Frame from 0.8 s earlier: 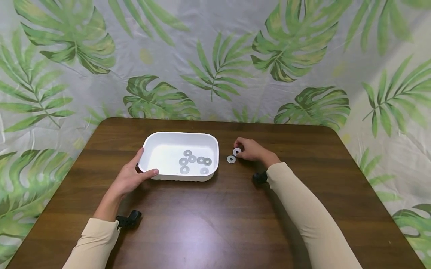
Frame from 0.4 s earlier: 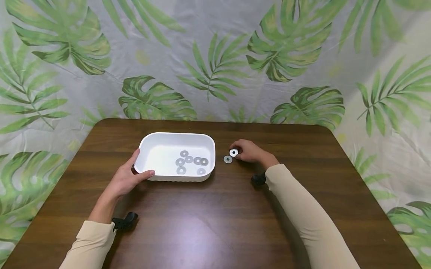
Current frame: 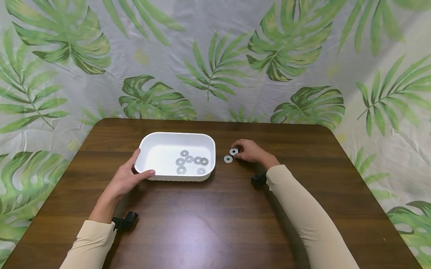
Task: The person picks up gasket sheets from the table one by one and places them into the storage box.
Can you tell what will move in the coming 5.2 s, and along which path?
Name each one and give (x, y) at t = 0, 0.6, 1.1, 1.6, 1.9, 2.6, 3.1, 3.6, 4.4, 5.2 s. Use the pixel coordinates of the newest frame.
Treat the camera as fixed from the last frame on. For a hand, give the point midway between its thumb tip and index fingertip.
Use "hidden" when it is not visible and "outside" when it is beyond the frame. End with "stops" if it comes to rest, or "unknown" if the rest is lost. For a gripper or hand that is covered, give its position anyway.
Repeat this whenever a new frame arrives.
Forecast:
round silver metal gasket: (234, 152) (236, 150) (237, 147) (229, 145) (221, 139) (206, 136) (206, 135) (203, 169) stops
right hand: (236, 152) (238, 150) (239, 148) (231, 146) (223, 141) (208, 136) (208, 136) (214, 138) (233, 153) (231, 158)

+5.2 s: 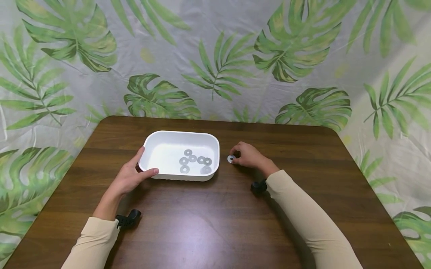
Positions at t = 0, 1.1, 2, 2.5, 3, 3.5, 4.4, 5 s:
round silver metal gasket: (232, 158) (232, 159) (232, 158) (229, 141) (217, 134) (208, 135) (213, 157) (213, 157)
right hand: (234, 158) (235, 160) (235, 159) (231, 142) (220, 135) (211, 136) (214, 138) (245, 150)

